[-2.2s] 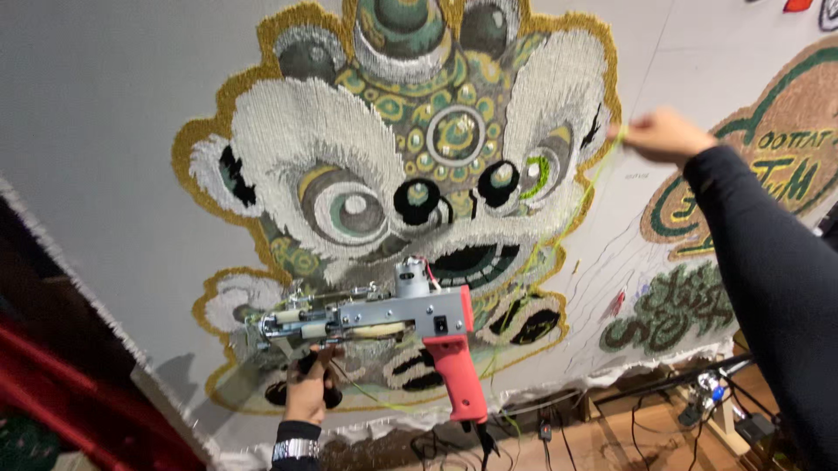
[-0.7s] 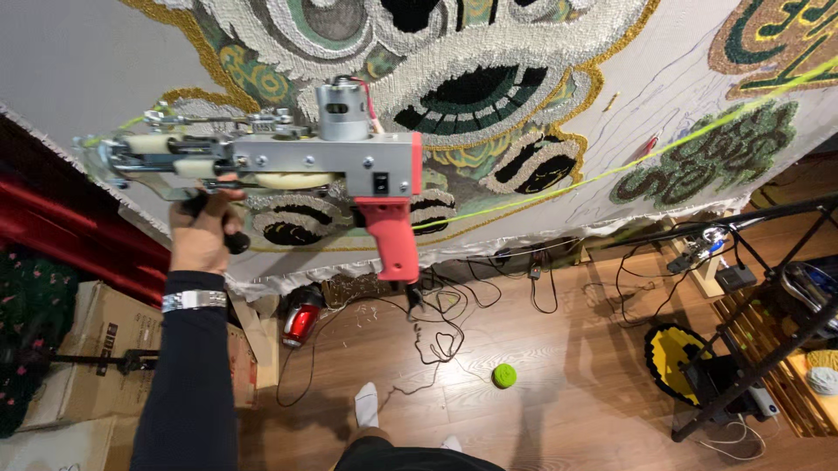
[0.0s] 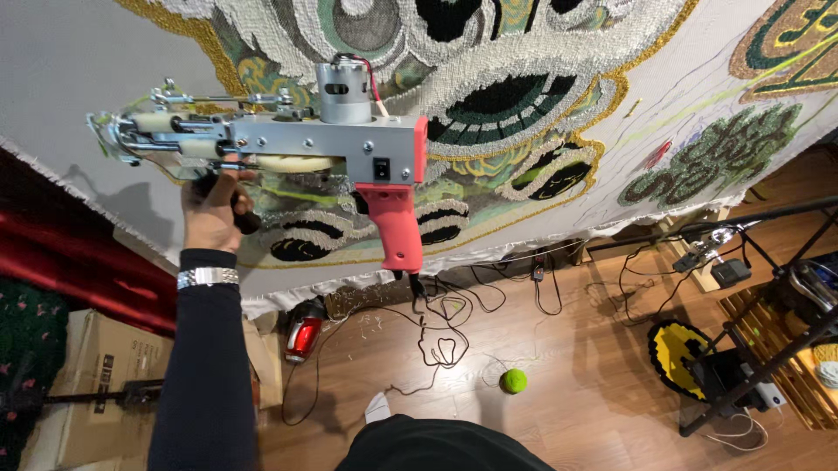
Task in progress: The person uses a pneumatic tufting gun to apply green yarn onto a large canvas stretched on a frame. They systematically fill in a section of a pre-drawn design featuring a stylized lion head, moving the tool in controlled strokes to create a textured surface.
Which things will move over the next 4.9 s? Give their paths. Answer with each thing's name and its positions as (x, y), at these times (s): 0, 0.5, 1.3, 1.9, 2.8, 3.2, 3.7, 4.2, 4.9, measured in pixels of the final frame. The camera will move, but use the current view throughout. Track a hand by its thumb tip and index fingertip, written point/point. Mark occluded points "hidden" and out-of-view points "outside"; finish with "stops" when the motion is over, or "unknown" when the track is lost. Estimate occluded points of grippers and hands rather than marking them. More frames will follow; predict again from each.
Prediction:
silver tufting gun with pink handle: (308, 147) (377, 142) (526, 175) (517, 184) (497, 182) (498, 177) (482, 163) (461, 149) (458, 153)
lime green yarn strand: (642, 135) (392, 227) (424, 252) (402, 248) (382, 242) (379, 243) (359, 239) (347, 230) (350, 229)
left hand: (228, 161)/(239, 178) (294, 171)/(300, 172) (423, 190)/(417, 198) (423, 182)/(417, 187) (390, 192)/(399, 183) (392, 191)/(393, 189) (382, 167)/(382, 156) (377, 139)/(376, 137) (376, 147)/(374, 145)
right hand: (730, 68)/(748, 78) (666, 164)/(665, 142) (576, 213)/(545, 231) (579, 221)/(540, 235) (549, 219)/(522, 232) (548, 218)/(520, 228) (494, 213)/(478, 224) (460, 199)/(448, 210) (457, 199)/(447, 211)

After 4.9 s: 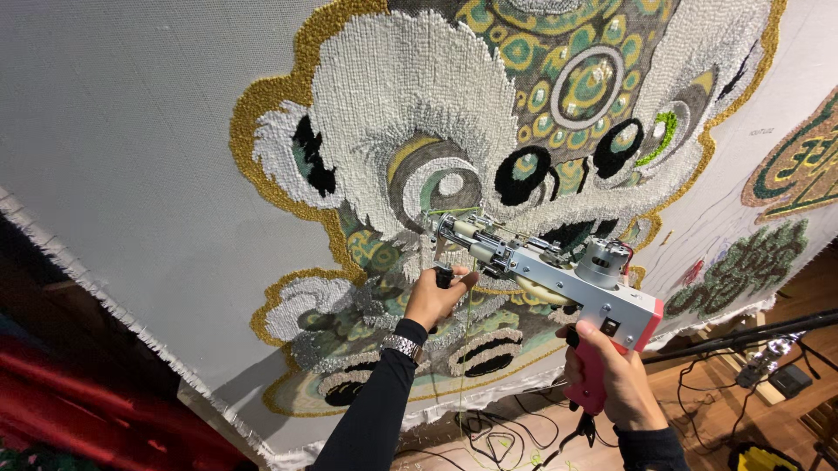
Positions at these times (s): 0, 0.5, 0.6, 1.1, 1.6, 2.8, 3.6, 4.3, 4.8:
silver tufting gun with pink handle: (560, 281) (565, 281) (561, 279) (539, 269) (497, 268) (505, 270) (505, 263) (506, 256) (510, 253)
lime green yarn strand: (463, 360) (460, 362) (461, 362) (465, 357) (461, 354) (457, 350) (462, 349) stops
left hand: (473, 280)/(465, 277) (472, 281)/(470, 273) (476, 278)/(468, 277) (452, 263)/(438, 276) (420, 255)/(402, 274) (410, 255)/(402, 259) (409, 249)/(402, 253) (408, 243)/(401, 250) (411, 239)/(402, 246)
right hand: (582, 326)/(565, 336) (585, 324)/(565, 336) (581, 324)/(564, 335) (551, 312)/(551, 319) (505, 324)/(517, 301) (518, 319)/(515, 331) (517, 313)/(511, 326) (519, 309)/(508, 315) (522, 303)/(511, 317)

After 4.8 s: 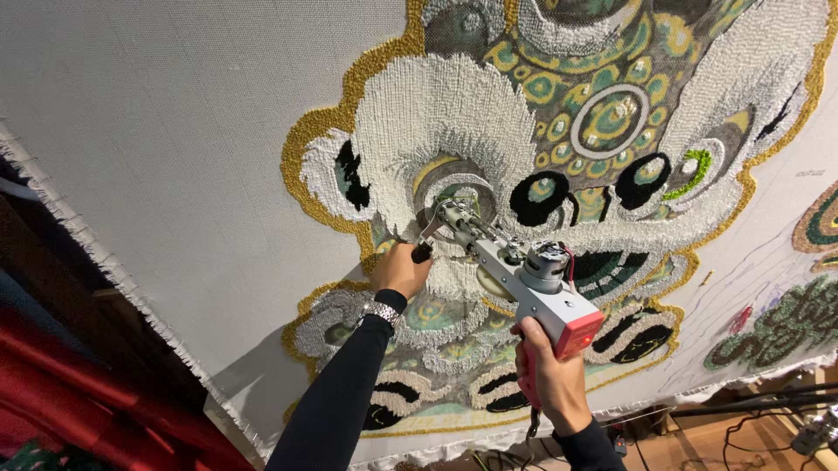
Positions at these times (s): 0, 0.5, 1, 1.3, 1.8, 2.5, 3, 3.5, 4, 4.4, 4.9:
silver tufting gun with pink handle: (521, 275) (523, 272) (537, 277) (566, 281) (590, 291) (566, 302) (560, 293) (511, 282) (514, 279) (520, 275) (526, 263)
lime green yarn strand: (471, 357) (467, 356) (468, 358) (468, 361) (472, 371) (475, 387) (469, 381) (461, 368) (462, 361) (469, 359) (470, 354)
left hand: (430, 258)/(422, 264) (430, 252)/(422, 265) (460, 264)/(453, 266) (492, 271)/(495, 275) (502, 281)/(499, 282) (492, 299)/(493, 302) (489, 293)/(488, 295) (444, 271)/(426, 286) (441, 260)/(421, 277) (444, 256)/(425, 274) (446, 247)/(429, 264)
right hand: (528, 321)/(518, 334) (531, 316)/(518, 333) (551, 325)/(535, 331) (613, 328)/(560, 327) (641, 343)/(578, 339) (615, 345)/(564, 350) (602, 335)/(556, 342) (517, 330)/(508, 335) (519, 328)/(509, 341) (522, 323)/(512, 339) (529, 314)/(515, 331)

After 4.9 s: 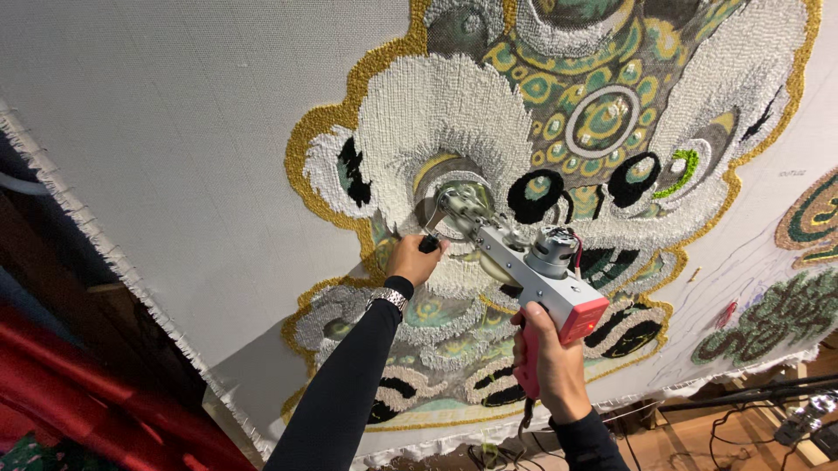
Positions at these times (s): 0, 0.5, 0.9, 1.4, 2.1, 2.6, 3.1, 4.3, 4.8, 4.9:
silver tufting gun with pink handle: (528, 258) (561, 273) (598, 283) (569, 296) (555, 288) (527, 277) (532, 277) (534, 257) (573, 269) (583, 273)
lime green yarn strand: (474, 347) (467, 354) (481, 364) (477, 376) (476, 376) (463, 362) (467, 358) (474, 349) (502, 356) (500, 357)
left hand: (448, 243)/(431, 261) (496, 262)/(496, 268) (507, 273)/(500, 282) (492, 297)/(487, 303) (484, 289)/(479, 291) (442, 265)/(427, 274) (444, 262)/(430, 272) (446, 241)/(430, 256) (503, 265)/(494, 251) (509, 268)/(507, 264)
right hand: (533, 305)/(518, 323) (597, 321)/(554, 321) (647, 333)/(588, 336) (616, 336)/(567, 345) (588, 325)/(548, 338) (536, 318)/(516, 334) (539, 322)/(519, 334) (541, 305)/(524, 321) (619, 314)/(561, 318) (635, 317)/(576, 322)

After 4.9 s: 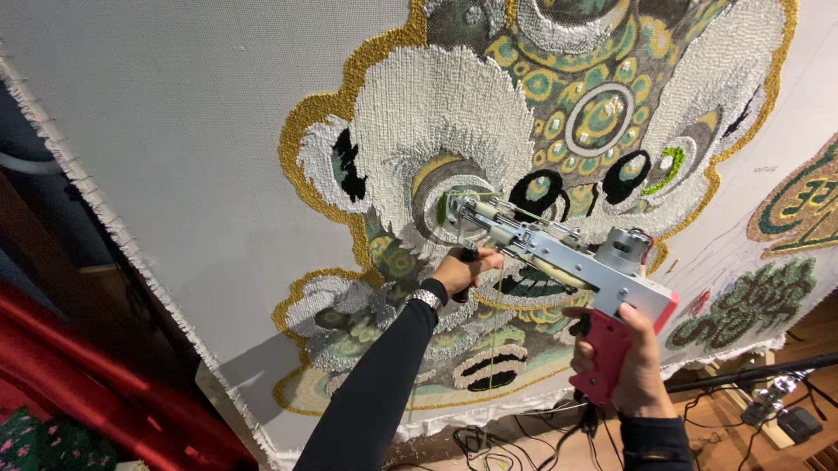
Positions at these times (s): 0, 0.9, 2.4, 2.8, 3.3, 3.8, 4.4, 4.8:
silver tufting gun with pink handle: (574, 264) (575, 296) (584, 321) (580, 312) (562, 296) (561, 293) (520, 268) (521, 273)
lime green yarn strand: (492, 347) (482, 372) (476, 381) (483, 378) (466, 371) (480, 370) (466, 350) (475, 350)
left hand: (501, 260)/(498, 257) (499, 284)/(497, 288) (501, 303)/(494, 303) (496, 303)/(481, 307) (485, 295)/(470, 303) (481, 292)/(464, 296) (427, 256)/(416, 268) (422, 256)/(413, 260)
right hand: (624, 306)/(566, 311) (622, 341)/(566, 342) (637, 372)/(576, 365) (624, 357)/(574, 357) (606, 337)/(559, 344) (601, 332)/(556, 341) (528, 313)/(513, 320) (525, 316)/(514, 332)

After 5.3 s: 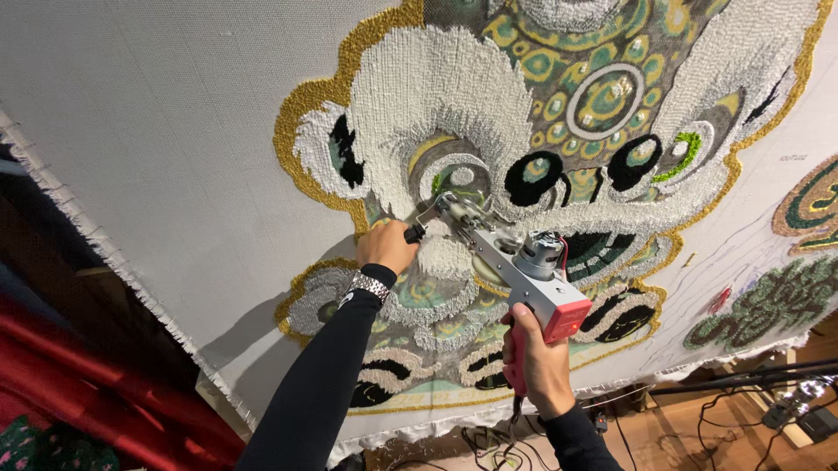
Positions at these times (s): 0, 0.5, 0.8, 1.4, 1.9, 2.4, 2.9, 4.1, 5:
silver tufting gun with pink handle: (519, 262) (518, 254) (519, 249) (522, 246) (525, 246) (528, 248) (536, 251) (593, 286) (575, 305)
lime green yarn strand: (465, 340) (468, 334) (468, 339) (469, 340) (468, 334) (468, 333) (472, 337) (489, 364) (477, 378)
left hand: (414, 245)/(409, 241) (412, 238)/(406, 231) (410, 233)/(405, 228) (411, 230)/(406, 223) (410, 226)/(407, 218) (417, 229)/(409, 224) (435, 231)/(422, 235) (515, 269)/(509, 257) (495, 299)/(493, 305)
right hand: (518, 305)/(509, 322) (521, 300)/(507, 317) (523, 298)/(509, 318) (526, 296)/(513, 309) (528, 296)/(513, 311) (533, 300)/(512, 313) (543, 305)/(515, 306) (647, 351)/(584, 343) (627, 353)/(567, 357)

